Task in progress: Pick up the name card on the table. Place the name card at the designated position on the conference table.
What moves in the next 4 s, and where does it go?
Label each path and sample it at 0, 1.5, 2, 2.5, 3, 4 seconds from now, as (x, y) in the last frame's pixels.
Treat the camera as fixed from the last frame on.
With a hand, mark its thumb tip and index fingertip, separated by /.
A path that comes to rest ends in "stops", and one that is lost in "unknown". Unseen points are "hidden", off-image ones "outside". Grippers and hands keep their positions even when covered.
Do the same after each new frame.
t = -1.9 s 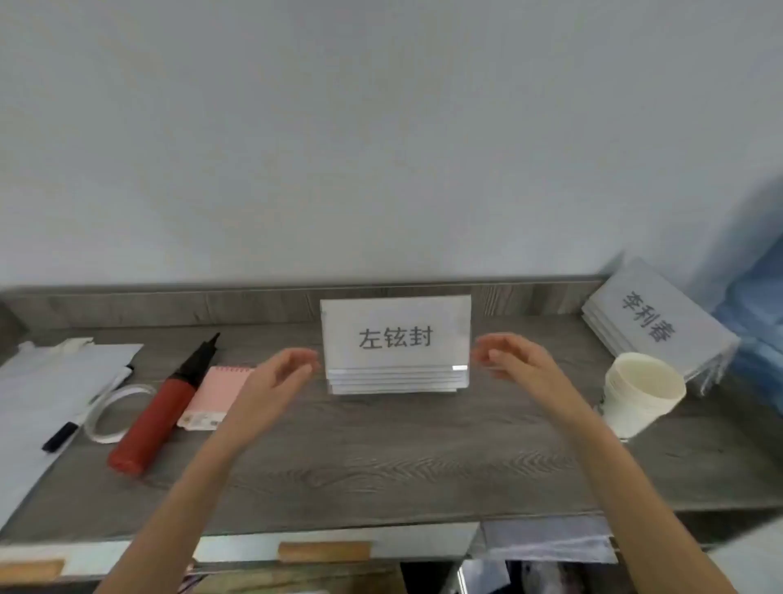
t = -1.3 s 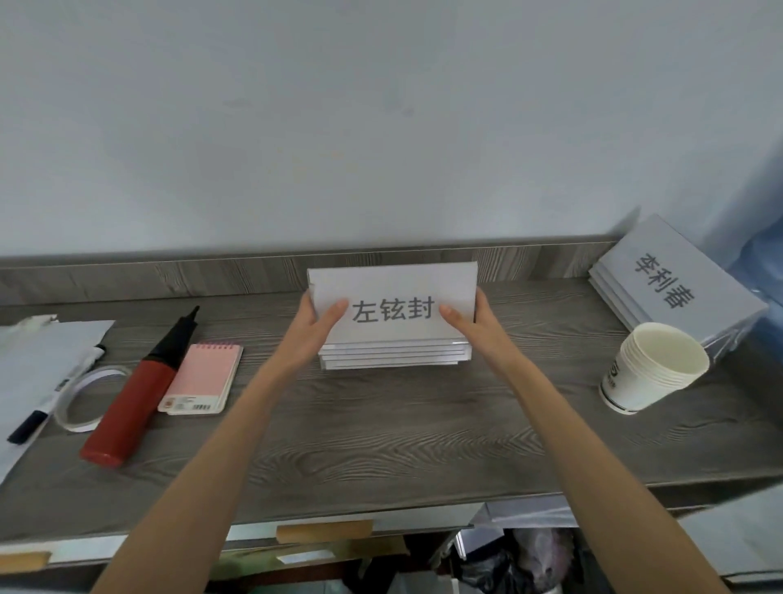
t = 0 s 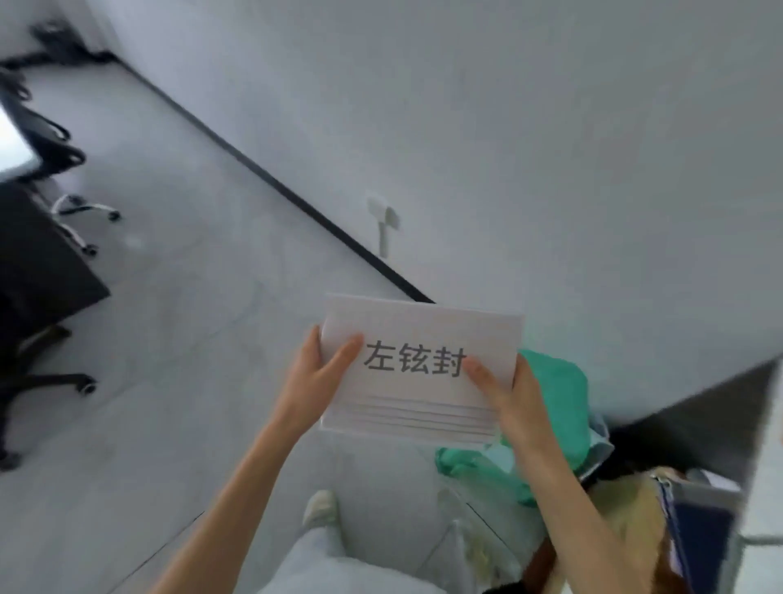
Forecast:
white name card 左铉封: (418, 354) (2, 86) outside outside outside outside
left hand: (362, 336)/(352, 331) outside outside outside outside outside
right hand: (460, 359)/(475, 343) (20, 72)/(32, 77) outside outside outside outside

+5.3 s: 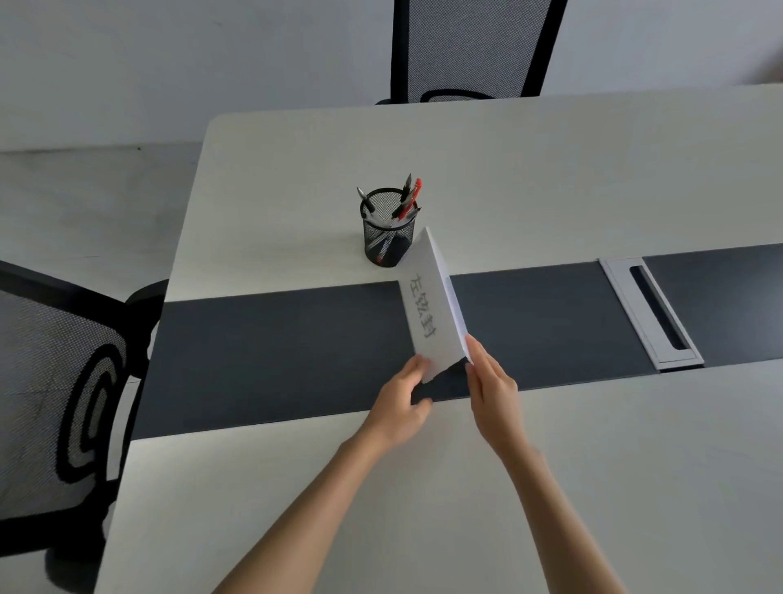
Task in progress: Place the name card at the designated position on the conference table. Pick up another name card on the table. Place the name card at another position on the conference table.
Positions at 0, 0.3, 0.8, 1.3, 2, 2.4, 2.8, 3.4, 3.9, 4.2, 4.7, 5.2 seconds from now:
white name card 左亮平: outside outside outside outside outside outside (781, 488) (747, 398) (752, 400) stops
left hand: (428, 397)/(433, 350) (415, 399)/(421, 370) outside outside outside outside/(729, 553) (728, 480)/(709, 453) (715, 397)/(699, 377) (711, 398)/(678, 361) (688, 509)/(675, 481) outside outside
right hand: (472, 366)/(465, 336) (466, 383)/(475, 342) outside outside outside outside outside outside outside outside outside outside

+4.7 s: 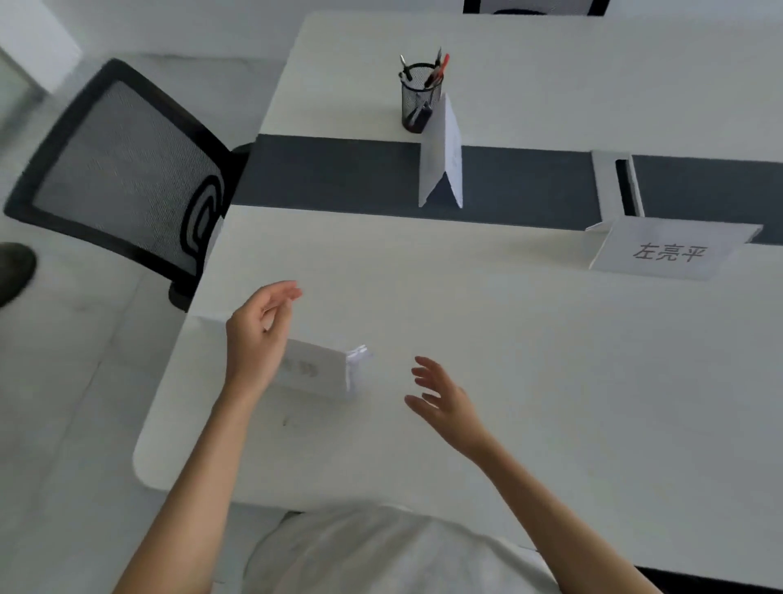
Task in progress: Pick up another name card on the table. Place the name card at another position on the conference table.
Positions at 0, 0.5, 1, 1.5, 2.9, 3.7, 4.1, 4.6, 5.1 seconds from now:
white name card 余世芬: (300, 364) (291, 360) (291, 371) (389, 584) outside outside outside outside outside
left hand: (287, 302)/(300, 285) (201, 317)/(217, 300) (231, 335)/(241, 315) (367, 503)/(408, 467) outside outside outside outside outside
right hand: (407, 401)/(413, 365) (326, 372)/(358, 341) (321, 382)/(341, 366) outside unknown

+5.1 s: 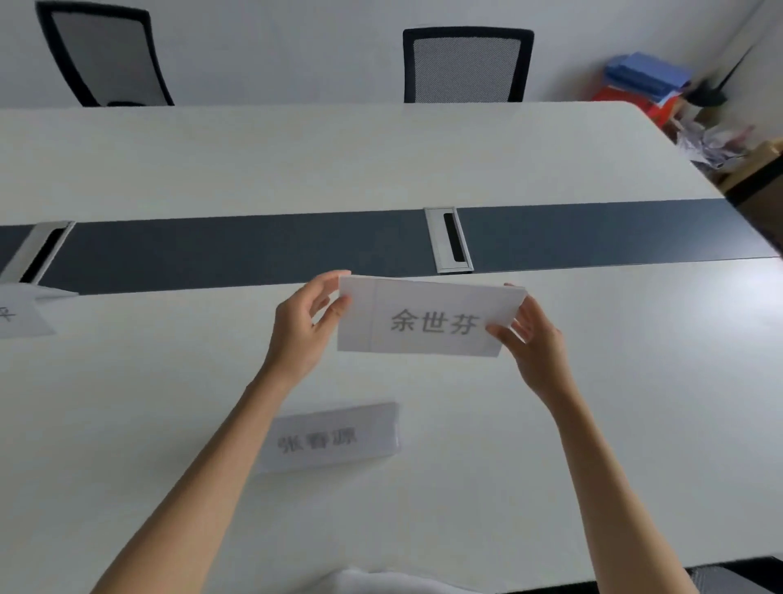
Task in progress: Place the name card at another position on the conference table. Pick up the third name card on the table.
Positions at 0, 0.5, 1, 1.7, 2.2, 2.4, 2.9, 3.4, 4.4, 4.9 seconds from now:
white name card 余世芬: (427, 318) (494, 319) (497, 282) stops
white name card 张春源: (324, 438) (324, 438) (324, 438) (324, 438) (324, 438) (324, 435) (358, 477) outside outside outside
left hand: (347, 297)/(350, 276) (444, 307)/(440, 298) (453, 274)/(448, 266) (413, 280)/(417, 274) (238, 390)/(225, 379) (238, 412)/(256, 411) (284, 430)/(300, 433) outside outside outside
right hand: (487, 327)/(497, 290) (538, 321)/(541, 300) (535, 281)/(539, 260) (530, 340)/(526, 327) (404, 411)/(399, 386) (390, 410)/(386, 388) (429, 502)/(423, 482) outside unknown

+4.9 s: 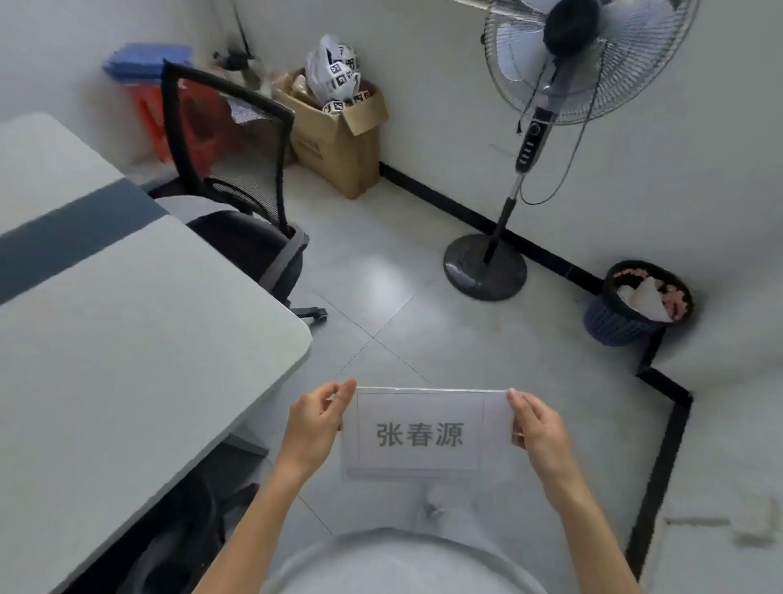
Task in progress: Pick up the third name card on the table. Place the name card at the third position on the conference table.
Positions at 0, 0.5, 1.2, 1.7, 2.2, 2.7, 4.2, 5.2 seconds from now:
white name card 张春源: (427, 431) (325, 291) (181, 269) (167, 306) (89, 251) outside outside outside
left hand: (356, 377)/(357, 406) (249, 282)/(268, 305) (155, 281)/(148, 295) (174, 324)/(155, 337) (74, 279)/(53, 274) outside outside outside
right hand: (505, 393)/(490, 408) (342, 222)/(338, 235) (150, 213)/(144, 224) (136, 263)/(110, 273) (60, 208)/(38, 211) outside outside outside

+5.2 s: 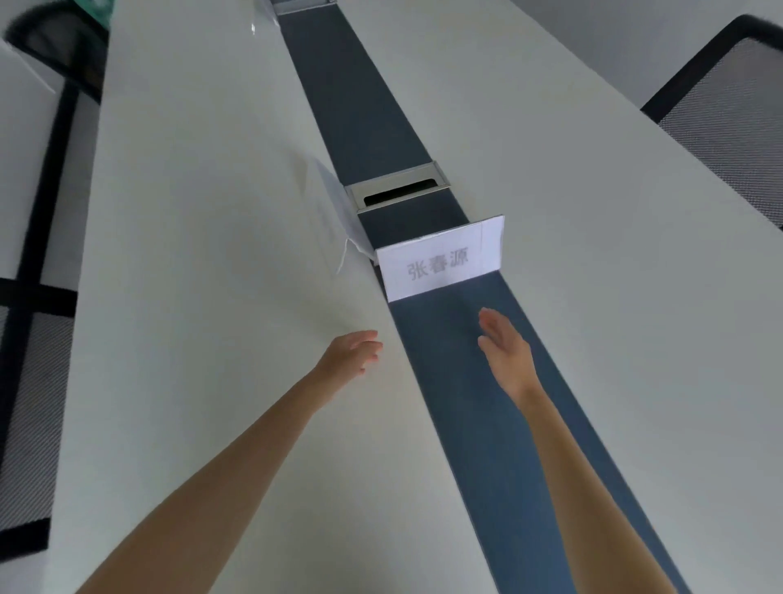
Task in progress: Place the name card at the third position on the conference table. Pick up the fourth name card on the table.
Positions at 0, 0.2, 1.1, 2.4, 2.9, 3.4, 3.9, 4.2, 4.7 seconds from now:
left hand: (375, 347)/(380, 335) (303, 432)/(319, 421) outside unknown
right hand: (484, 341)/(482, 312) (427, 467)/(410, 450) outside unknown

